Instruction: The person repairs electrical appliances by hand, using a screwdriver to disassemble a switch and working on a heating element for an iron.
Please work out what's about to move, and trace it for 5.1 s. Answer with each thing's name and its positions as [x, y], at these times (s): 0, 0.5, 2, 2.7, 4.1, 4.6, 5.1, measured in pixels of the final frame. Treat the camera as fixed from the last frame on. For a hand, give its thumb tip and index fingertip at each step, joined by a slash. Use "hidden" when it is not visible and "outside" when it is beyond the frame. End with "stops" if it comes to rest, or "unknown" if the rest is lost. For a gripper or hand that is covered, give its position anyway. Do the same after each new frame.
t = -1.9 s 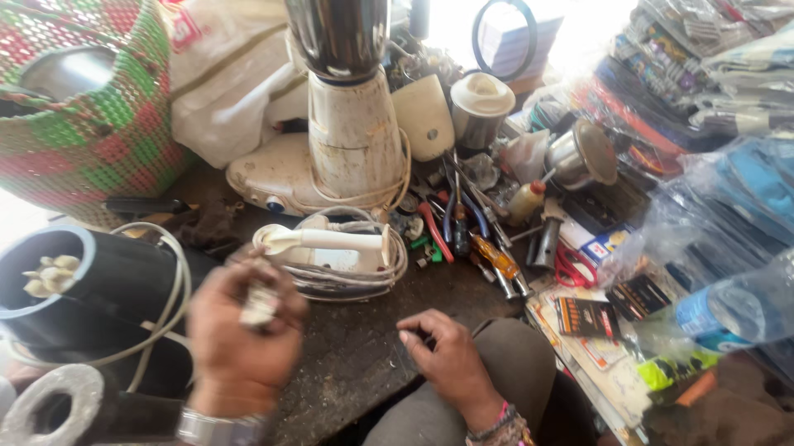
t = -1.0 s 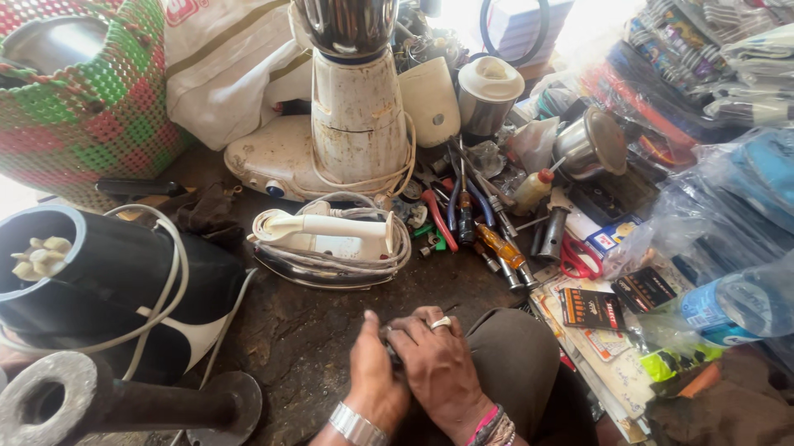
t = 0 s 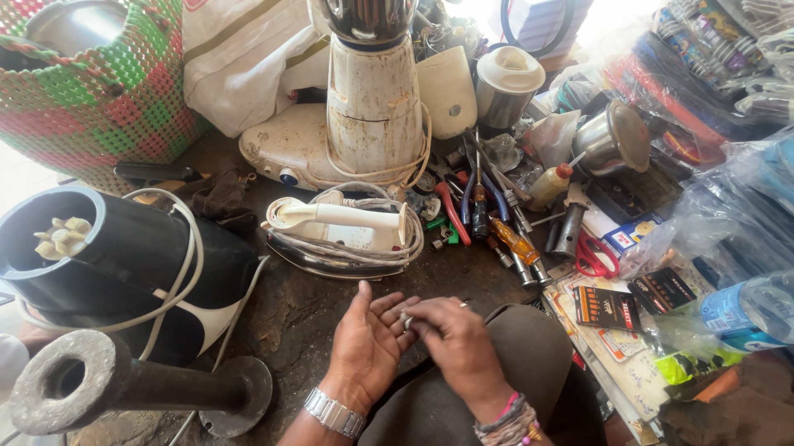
small white switch part: [407, 320] [417, 311] [425, 328] hidden hidden hidden hidden
white electric iron with wrapped cord: [344, 234] [344, 234] [344, 234] [344, 234] [349, 236] [347, 272] [340, 271]
left hand: [359, 282]/[404, 293] [373, 276]/[404, 287] [432, 350]/[431, 314] [410, 404]/[403, 412] [388, 210]/[377, 220] [388, 207]/[352, 235] [373, 207]/[357, 219]
right hand: [416, 324]/[408, 309] [423, 321]/[414, 299] [429, 323]/[432, 310] [439, 294]/[432, 280] [411, 327]/[405, 318] [411, 323]/[403, 317] [425, 232]/[421, 228]

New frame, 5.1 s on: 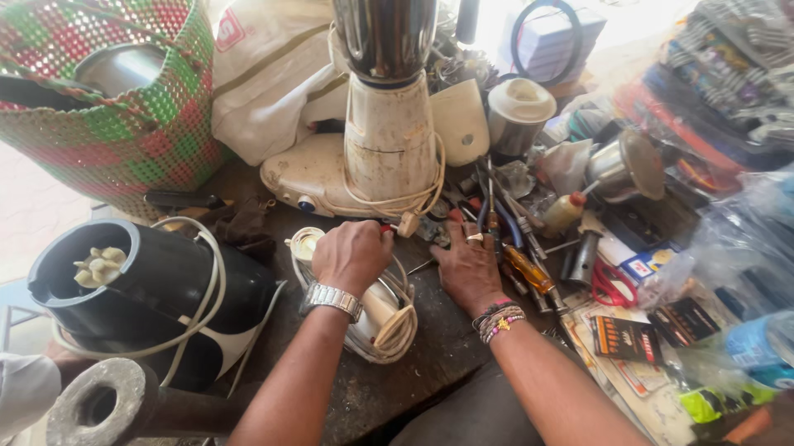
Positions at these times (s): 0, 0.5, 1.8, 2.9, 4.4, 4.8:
green-handled screwdriver: [427, 263] [474, 234] [566, 251] stops
left hand: [390, 232]/[374, 243] [391, 225]/[375, 238] [389, 227]/[374, 239] [389, 224]/[375, 237] [391, 224]/[375, 238] [361, 215]/[358, 207]
right hand: [440, 255]/[436, 251] [466, 235]/[477, 225] [496, 244]/[496, 237] [490, 244]/[491, 237] stops

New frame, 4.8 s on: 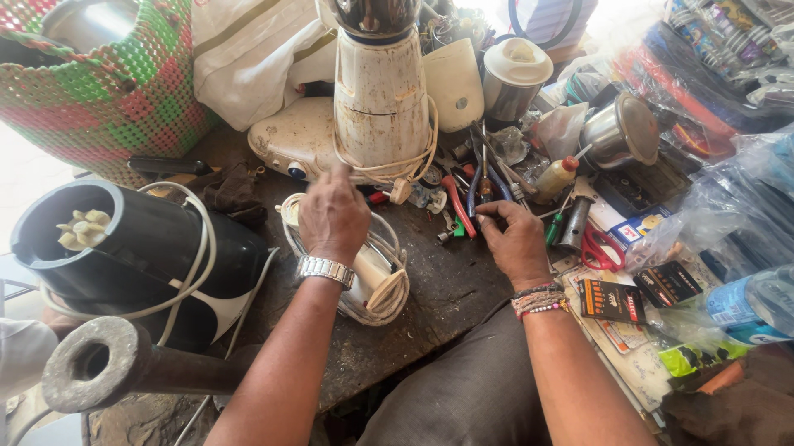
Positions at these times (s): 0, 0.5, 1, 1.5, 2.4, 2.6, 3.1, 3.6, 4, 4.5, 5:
red-handled screwdriver: [378, 197] [395, 200] [413, 202] [433, 206] [538, 184] [534, 182] [546, 195] stops
crumpled clear plastic wrapper: [427, 198] [427, 198] [427, 198] [430, 198] [445, 171] [445, 171] [480, 160] [612, 337] hidden hidden hidden
left hand: [352, 186]/[348, 177] [345, 192]/[330, 153] [358, 187]/[343, 173] [363, 188]/[348, 180] [363, 186]/[345, 178] [364, 187]/[347, 178] [364, 186]/[345, 177] [368, 187]/[347, 173] [361, 198]/[339, 191] [374, 183]/[354, 178] [372, 188]/[351, 185]
right hand: [480, 216]/[482, 208] [381, 223]/[368, 196] [384, 225]/[378, 216] [438, 229]/[413, 223] [555, 220]/[557, 198] [522, 223]/[517, 200] [470, 192]/[475, 172] [575, 359]/[591, 345] [562, 381]/[567, 361] [577, 358]/[588, 343] [451, 304]/[457, 288]

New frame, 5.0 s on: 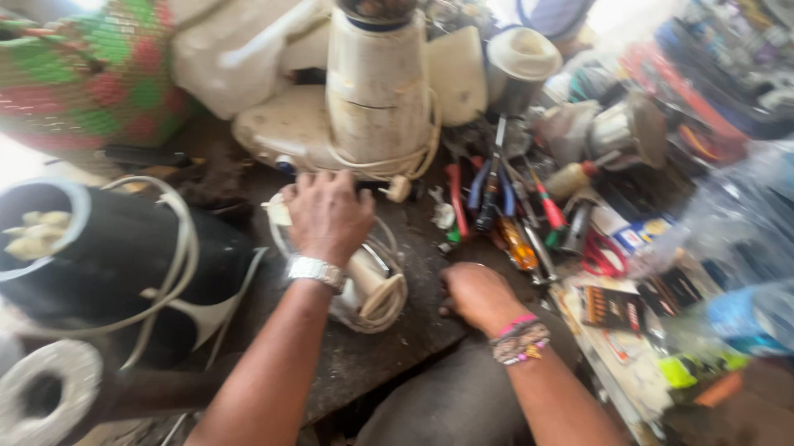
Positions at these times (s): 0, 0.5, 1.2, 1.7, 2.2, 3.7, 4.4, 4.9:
white electric iron with wrapped cord: [345, 266] [345, 266] [345, 266] [345, 266] [345, 266] [322, 228] [325, 236] [327, 234]
left hand: [368, 192]/[345, 187] [371, 192]/[350, 187] [377, 193]/[361, 188] [371, 197]/[354, 191] [365, 194]/[348, 187] [315, 185]/[322, 169] [323, 198]/[334, 181] [333, 195]/[333, 180]
right hand: [446, 310]/[453, 294] [546, 242]/[551, 227] outside/[442, 424] outside [444, 243]/[441, 223] [444, 256]/[439, 246] [440, 252]/[436, 244] [579, 201]/[584, 193]

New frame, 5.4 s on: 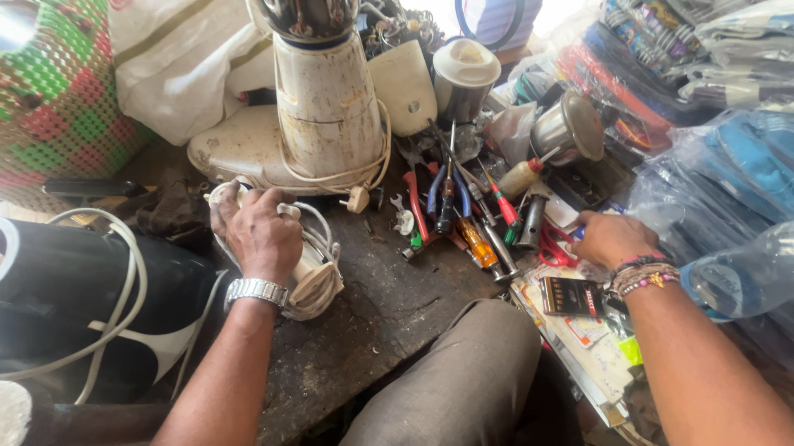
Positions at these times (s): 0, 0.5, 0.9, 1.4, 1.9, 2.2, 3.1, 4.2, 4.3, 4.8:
small blue and white cardboard box: [583, 230] [594, 230] [377, 278] [374, 244] [375, 247] [379, 252] [372, 242] stops
left hand: [291, 211]/[290, 198] [288, 212]/[291, 200] [316, 216]/[310, 200] [364, 255]/[391, 218] [364, 262]/[393, 219] [364, 263]/[391, 231] [374, 264]/[388, 224] [370, 261]/[387, 226] [369, 264]/[389, 229] [367, 256]/[385, 223]
right hand: [570, 250]/[580, 220] [600, 236]/[612, 203] [382, 260]/[396, 228] [407, 244]/[411, 230] [399, 250]/[405, 230] [403, 255]/[406, 234] [408, 252]/[411, 237] [386, 268]/[404, 220] [383, 274]/[402, 222] [386, 262]/[406, 231]

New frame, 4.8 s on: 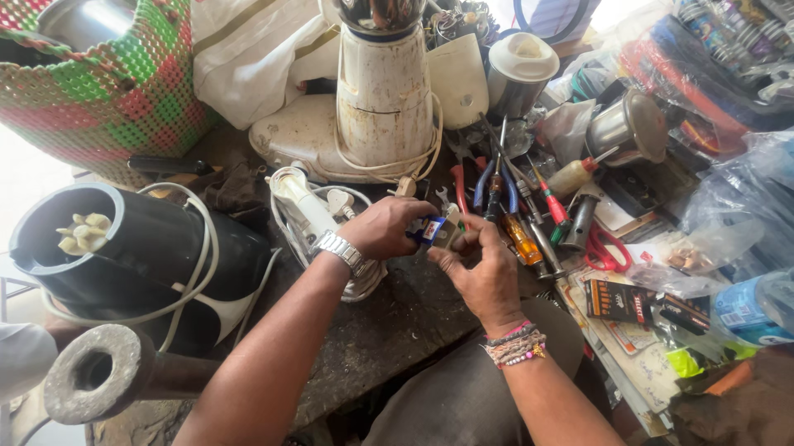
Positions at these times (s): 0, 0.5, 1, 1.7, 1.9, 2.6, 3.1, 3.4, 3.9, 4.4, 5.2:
small blue and white cardboard box: [428, 230] [428, 240] [430, 259] [430, 259] [430, 259] [430, 259] [430, 259] [430, 259] [433, 268] [437, 264] [441, 267]
white iron connector plug: [445, 234] [457, 244] [489, 224] [447, 229] [447, 230] [447, 232] [451, 235] [430, 254] stops
left hand: [416, 247]/[435, 216] [414, 254]/[436, 223] [432, 265]/[442, 209] [427, 239]/[434, 213] [429, 237]/[429, 215] [427, 237]/[431, 214] [429, 242]/[432, 224] [416, 256]/[426, 232] [409, 269]/[428, 238] [409, 268]/[427, 236] [406, 254]/[423, 237]
right hand: [437, 253]/[457, 224] [452, 245]/[459, 239] [529, 222]/[523, 216] [464, 244]/[463, 230] [460, 248]/[460, 231] [458, 252]/[461, 232] [465, 247]/[467, 234] [451, 265]/[455, 257] [441, 279]/[448, 261] [456, 281]/[464, 256] [462, 273]/[462, 264]

